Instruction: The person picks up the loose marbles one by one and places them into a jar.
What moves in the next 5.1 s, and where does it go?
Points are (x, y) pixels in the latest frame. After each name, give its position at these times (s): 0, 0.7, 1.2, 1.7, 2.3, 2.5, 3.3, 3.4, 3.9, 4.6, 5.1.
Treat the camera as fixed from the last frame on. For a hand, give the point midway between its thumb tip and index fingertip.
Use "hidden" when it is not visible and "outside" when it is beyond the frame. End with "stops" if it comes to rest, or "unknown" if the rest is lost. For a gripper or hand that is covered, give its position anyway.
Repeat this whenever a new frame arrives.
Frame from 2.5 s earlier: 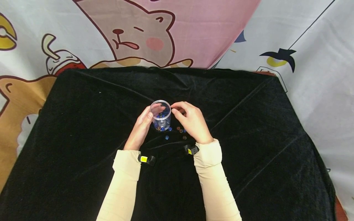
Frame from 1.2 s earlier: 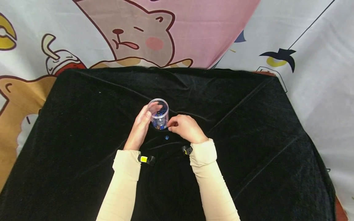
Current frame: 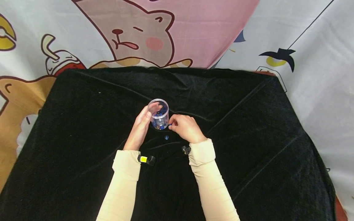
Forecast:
blue glass marble: (170, 125) (171, 114) (171, 108) (169, 106) (166, 108) (165, 109) hidden hidden hidden hidden hidden
right hand: (173, 125) (174, 115) (174, 109) (173, 107) (169, 109) (169, 109) (168, 110) (168, 110) (168, 110) (174, 107) (174, 113)

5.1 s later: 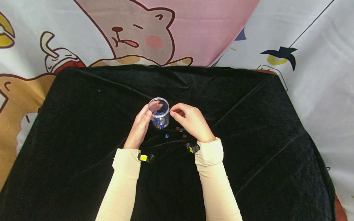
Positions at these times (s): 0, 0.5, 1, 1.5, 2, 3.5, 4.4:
amber glass marble: (178, 128) (178, 128) (177, 128) (176, 127) (176, 123) (174, 107) (168, 103)
right hand: (175, 112) (177, 120) (176, 125) (178, 127) (179, 123) (177, 107) (171, 105)

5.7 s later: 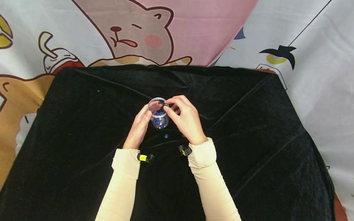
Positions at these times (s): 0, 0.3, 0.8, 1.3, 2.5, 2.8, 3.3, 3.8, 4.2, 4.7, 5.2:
olive glass marble: (180, 129) (180, 129) (180, 129) (180, 129) (180, 129) (179, 129) (178, 128) (176, 128) (177, 125) (176, 120) (175, 113)
right hand: (169, 105) (169, 105) (169, 105) (173, 105) (178, 121) (179, 124) (177, 126) (177, 126) (179, 125) (179, 121) (179, 113)

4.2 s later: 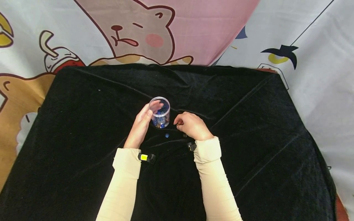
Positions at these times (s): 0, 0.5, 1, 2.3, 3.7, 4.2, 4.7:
olive glass marble: (178, 125) (177, 120) (177, 113) (172, 100) (166, 102) hidden hidden
right hand: (180, 125) (180, 121) (180, 113) (175, 99) (169, 102) (169, 103) (176, 100)

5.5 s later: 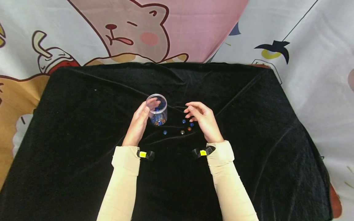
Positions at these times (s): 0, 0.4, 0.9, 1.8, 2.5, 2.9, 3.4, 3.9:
dark blue marble: (192, 125) (192, 125) (192, 125) (189, 125) (189, 120) (186, 112) (183, 108) (177, 104)
right hand: (192, 106) (192, 115) (192, 121) (190, 127) (192, 121) (189, 112) (187, 109) (180, 104)

